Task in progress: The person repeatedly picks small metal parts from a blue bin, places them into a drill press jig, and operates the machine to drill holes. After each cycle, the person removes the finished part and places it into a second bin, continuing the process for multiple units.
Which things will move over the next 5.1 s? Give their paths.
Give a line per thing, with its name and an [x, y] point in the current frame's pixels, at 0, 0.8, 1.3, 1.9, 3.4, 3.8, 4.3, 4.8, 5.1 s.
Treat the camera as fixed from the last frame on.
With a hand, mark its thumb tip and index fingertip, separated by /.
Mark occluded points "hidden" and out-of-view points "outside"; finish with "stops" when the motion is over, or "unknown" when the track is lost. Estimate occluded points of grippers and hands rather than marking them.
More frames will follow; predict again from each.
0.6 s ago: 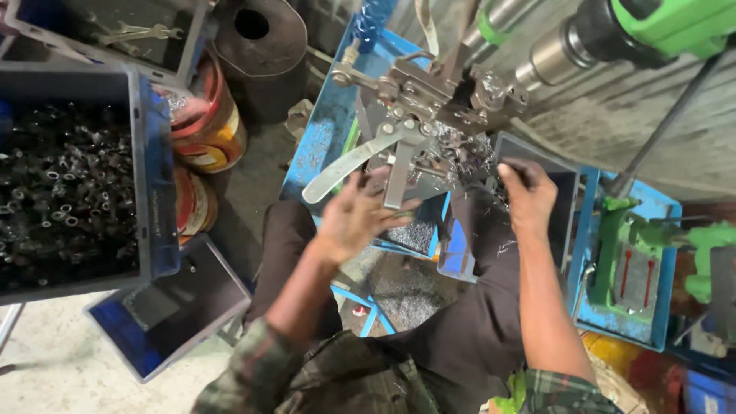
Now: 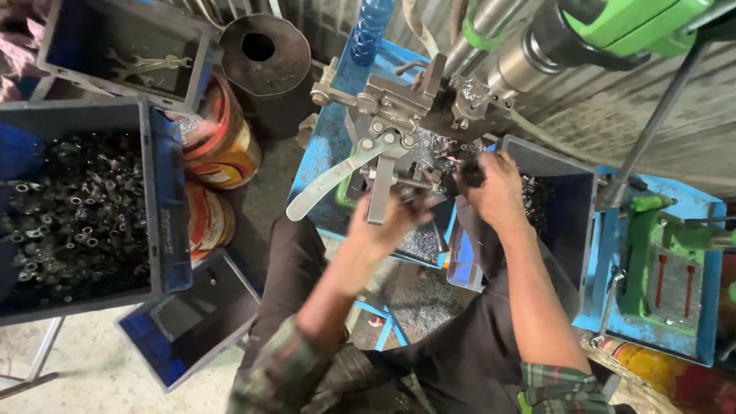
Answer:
silver toggle clamp lever: [333, 178] [333, 178] [321, 136] [330, 118] [344, 116] [343, 116] [342, 117] [341, 119] [336, 122]
drill press feed handle: [658, 115] [658, 115] [665, 98] [734, 96] [671, 71] [669, 69] [664, 67] [659, 68] [653, 70]
small dark metal part: [471, 174] [462, 127] hidden hidden hidden hidden hidden hidden hidden
left hand: [384, 180]/[406, 174] [180, 215]/[169, 211] [363, 97]/[342, 62] [384, 84]/[356, 94] [399, 85]/[372, 96] [398, 85]/[371, 99] [398, 86]/[369, 103] [398, 87]/[370, 99] [391, 92]/[364, 89]
right hand: [459, 179]/[475, 163] [448, 133]/[457, 128] [570, 163]/[595, 151] [733, 148]/[712, 168] [694, 49]/[661, 49] [697, 43]/[658, 42] [700, 38]/[664, 24] outside [722, 2]/outside

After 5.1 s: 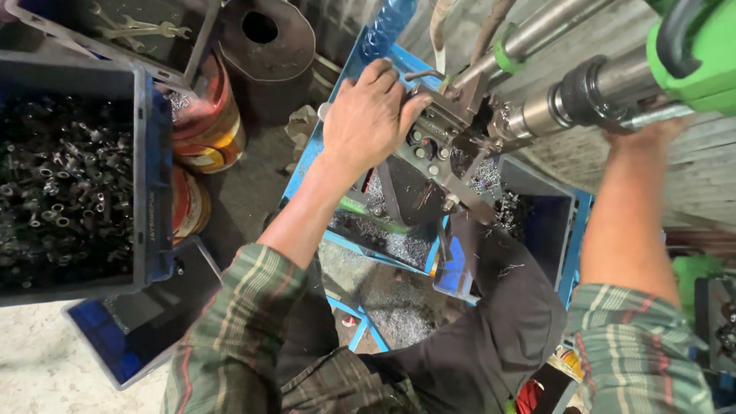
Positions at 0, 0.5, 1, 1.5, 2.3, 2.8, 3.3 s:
silver toggle clamp lever: [363, 124] [355, 181] [350, 177] [350, 177] [350, 174] [338, 161] [350, 124]
drill press feed handle: [658, 116] [680, 164] stops
small dark metal part: hidden hidden [470, 175] [485, 166] [481, 153] [488, 148] hidden
left hand: [426, 102]/[396, 94] [332, 175]/[380, 183] [441, 166]/[468, 162] [92, 189]/[103, 198] [393, 163]/[377, 131] [387, 136]/[364, 104] [420, 106]/[403, 67]
right hand: [709, 64]/[668, 52] [534, 166]/[536, 168] [474, 181]/[473, 163] [482, 171]/[488, 161] [479, 161]/[486, 154] [482, 153]/[493, 146] [502, 169]/[516, 165]

